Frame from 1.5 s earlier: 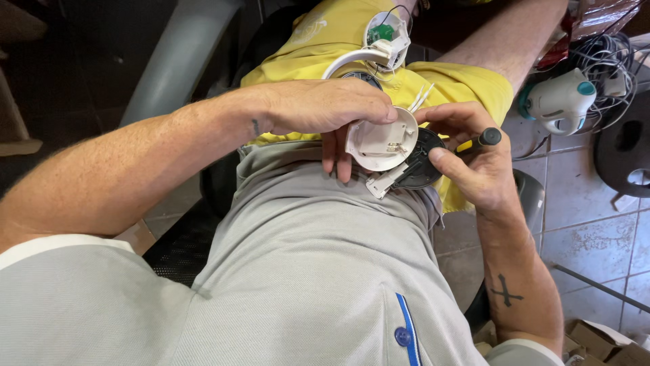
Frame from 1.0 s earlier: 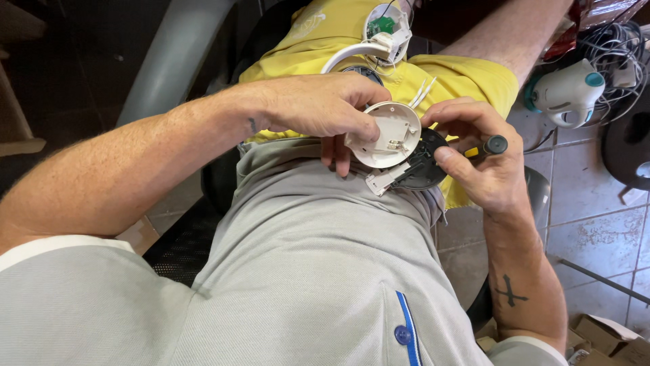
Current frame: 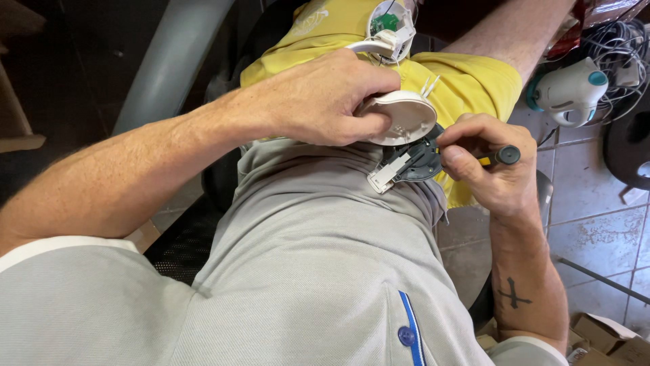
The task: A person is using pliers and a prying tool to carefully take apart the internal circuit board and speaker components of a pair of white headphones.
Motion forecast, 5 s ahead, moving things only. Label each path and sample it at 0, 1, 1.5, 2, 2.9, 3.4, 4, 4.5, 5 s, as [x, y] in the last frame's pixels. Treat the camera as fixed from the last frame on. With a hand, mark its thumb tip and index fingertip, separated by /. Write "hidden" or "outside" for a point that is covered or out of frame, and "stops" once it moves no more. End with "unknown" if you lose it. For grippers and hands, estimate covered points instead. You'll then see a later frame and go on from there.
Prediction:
black and yellow screwdriver: [487, 159] [503, 158] [496, 156] [521, 163] [477, 155] [469, 145] [453, 152] [433, 234] [451, 236]
white earcup shell: [398, 117] [397, 117] [406, 120] [420, 88] [348, 152] [413, 162] [407, 169] [371, 194] [389, 210]
white headband: [357, 47] [357, 47] [357, 47] [357, 47] [357, 47] [357, 47] [334, 96] [325, 93] [312, 67]
dark round speaker plate: [416, 160] [427, 155] [424, 158] [444, 125] [299, 161] [332, 199] [369, 198] stops
left hand: [380, 119]/[358, 108] [378, 119]/[356, 110] [384, 120]/[367, 114] [404, 88]/[409, 82] [351, 162]/[368, 163] [416, 165]/[429, 161] [365, 41]/[377, 42] [347, 69]/[359, 42] [318, 38]/[331, 21]
right hand: [444, 149]/[442, 143] [459, 141]/[459, 141] [455, 141]/[453, 140] [504, 152]/[493, 136] [456, 132]/[443, 136] [446, 133]/[440, 132] [455, 153]/[424, 141] [394, 243]/[386, 211] [404, 250]/[399, 224]

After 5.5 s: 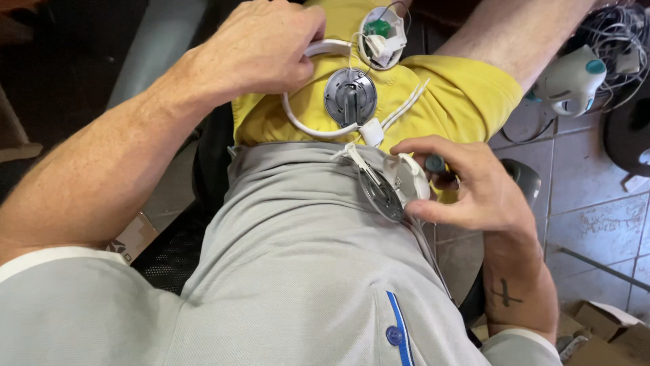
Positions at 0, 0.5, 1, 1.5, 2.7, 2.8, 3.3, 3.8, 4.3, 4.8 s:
black and yellow screwdriver: [436, 168] [446, 179] [454, 165] [462, 161] [437, 118] [432, 113] [428, 102] [420, 137] [423, 90] [415, 103]
white earcup shell: [410, 181] [418, 187] [420, 176] [423, 172] [393, 195] stops
white earcup with green circuit board: [382, 38] [382, 38] [382, 38] [382, 38] [382, 38] [382, 38] [386, 60] [389, 86] [379, 95] [373, 104]
white headband: [285, 89] [298, 98] [310, 89] [329, 47] stops
dark round speaker plate: [381, 194] [388, 202] [392, 195] [395, 194] [385, 221] stops
dark round speaker plate: [350, 98] [350, 98] [350, 98] [350, 98] [366, 97] [369, 105] [369, 106] [371, 120] [351, 135] [334, 131]
left hand: [298, 61]/[307, 47] [304, 62]/[319, 58] [328, 64]/[345, 40] [353, 190]/[372, 155] [350, 104]/[350, 91] [357, 110]/[355, 98] [349, 98]/[359, 88] [359, 107]/[368, 104] [321, 120]/[325, 133] [305, 121]/[309, 131]
right hand: [406, 209]/[398, 151] [411, 224]/[411, 166] [420, 210]/[413, 153] [428, 204]/[416, 152] [414, 122]/[419, 111] [408, 121]/[411, 94] [404, 108]/[407, 80] [405, 129]/[393, 127] [394, 107]/[405, 68] [389, 118]/[400, 101]

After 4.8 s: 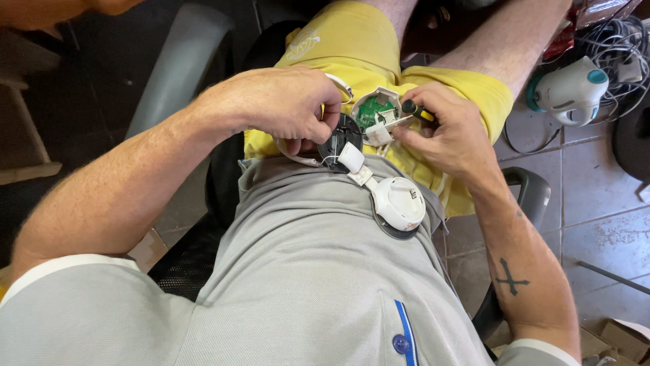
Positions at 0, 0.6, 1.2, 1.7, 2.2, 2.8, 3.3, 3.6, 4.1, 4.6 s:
black and yellow screwdriver: [418, 113] [450, 107] [455, 101] [459, 100] [457, 106] [454, 111] [440, 103] [444, 99] [442, 99] [420, 119]
white earcup with green circuit board: [378, 116] [387, 108] [387, 112] [389, 108] [389, 104] [392, 113] [394, 108] [392, 108] [395, 105] [387, 134]
dark round speaker plate: [340, 141] [344, 139] [342, 139] [343, 132] [351, 133] [348, 142] [348, 142] [348, 142] [348, 142] hidden
left hand: [312, 132]/[317, 141] [322, 126]/[330, 131] [352, 126]/[342, 117] [327, 139]/[317, 107] [326, 119]/[335, 119] [376, 118]/[404, 90] [379, 120]/[376, 107] [382, 116]/[391, 90] [389, 114]/[389, 98] [380, 139]/[386, 131]
right hand: [394, 128]/[403, 112] [428, 115]/[432, 108] [426, 98]/[427, 116] [432, 95]/[432, 115] [430, 97]/[437, 118] [421, 114]/[437, 119] [415, 104]/[428, 110] [417, 99]/[430, 107] [419, 106]/[430, 101] [460, 79]/[396, 85]

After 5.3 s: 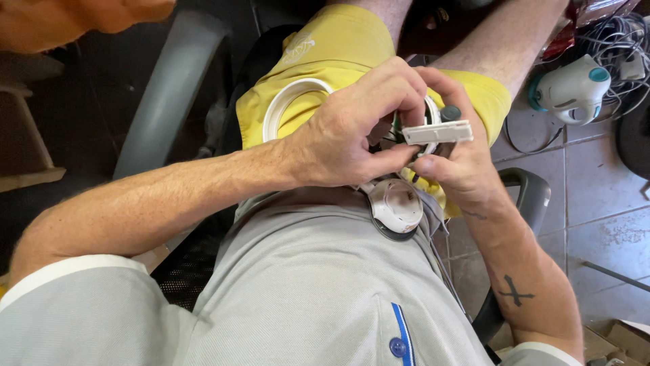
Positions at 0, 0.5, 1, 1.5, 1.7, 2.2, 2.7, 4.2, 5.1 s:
black and yellow screwdriver: [445, 127] [480, 136] [483, 150] [474, 154] [479, 158] [478, 160] [470, 159] [453, 136] [455, 130]
white earcup with green circuit board: [411, 127] [435, 145] [433, 160] [431, 165] [433, 171] [437, 181] [433, 184] [423, 167] [425, 162]
dark round speaker plate: hidden [371, 199] [381, 207] [374, 217] [377, 222] [381, 233] [378, 234] [401, 207] [400, 199]
left hand: [424, 133]/[410, 131] [431, 148]/[436, 138] [425, 148]/[423, 146] [438, 156]/[430, 155] [435, 161]/[430, 162] [434, 183]/[428, 185] [428, 188]/[424, 192] [426, 153]/[421, 149] [422, 146]/[421, 143]
right hand: [418, 160]/[418, 73] [464, 164]/[433, 93] [474, 172]/[425, 116] [463, 176]/[422, 118] [470, 180]/[425, 133] [474, 195]/[423, 141] [470, 199]/[418, 146] [465, 169]/[407, 133] [462, 159]/[410, 125]

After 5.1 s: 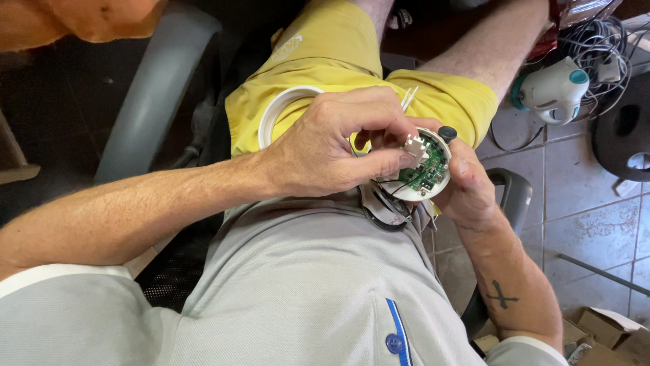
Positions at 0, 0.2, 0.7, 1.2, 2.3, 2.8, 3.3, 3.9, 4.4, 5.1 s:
black and yellow screwdriver: [446, 134] [448, 133] [445, 142] [445, 147] [439, 146] [439, 146] [439, 144] [437, 147] [437, 147] [441, 143]
white earcup with green circuit board: [416, 166] [418, 163] [414, 173] [413, 176] stops
dark round speaker plate: [392, 203] [393, 200] [389, 209] stops
left hand: [415, 152]/[414, 149] [414, 147]/[412, 150] [411, 162]/[407, 163] [412, 170]/[403, 168] [405, 170]/[400, 169] [405, 168]/[398, 169] [404, 166]/[397, 168] [404, 168]/[401, 168] [406, 168]/[402, 166] [396, 152]/[403, 146]
right hand: [453, 163]/[401, 127] [454, 164]/[400, 127] [449, 176]/[399, 133] [449, 181]/[399, 140] [447, 179]/[398, 144] [448, 178]/[398, 142] [446, 175]/[401, 150] [443, 177]/[397, 145] [443, 177]/[397, 145] [447, 172]/[403, 136]

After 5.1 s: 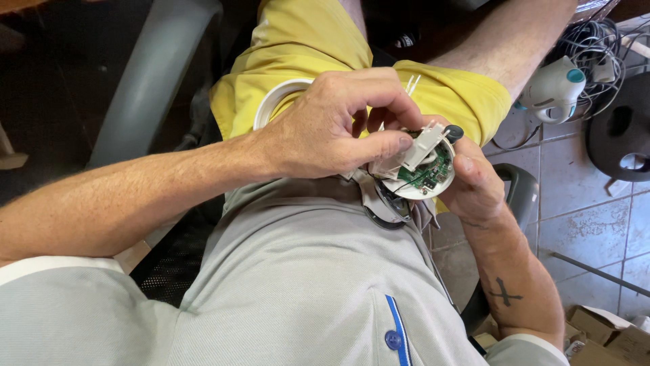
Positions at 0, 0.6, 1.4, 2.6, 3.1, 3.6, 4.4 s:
black and yellow screwdriver: [453, 133] [484, 122] [501, 111] [453, 128] stops
white earcup with green circuit board: [419, 165] [444, 150] [459, 139] [418, 154] [420, 157] [422, 158] [422, 163]
white headband: [269, 99] [265, 116] [295, 99] [285, 84] stops
dark round speaker plate: [398, 201] [407, 186] [420, 177] [396, 192] [398, 199] stops
left hand: [410, 139]/[419, 131] [340, 83]/[341, 89] [352, 69]/[356, 71] [412, 136]/[445, 114] [418, 151]/[421, 140] [418, 149]/[419, 141] [419, 157]/[411, 154]
right hand: [460, 161]/[412, 127] [493, 154]/[425, 111] [508, 136]/[444, 96] [451, 150]/[413, 107] [459, 152]/[412, 130] [462, 154]/[419, 136] [460, 159]/[415, 132]

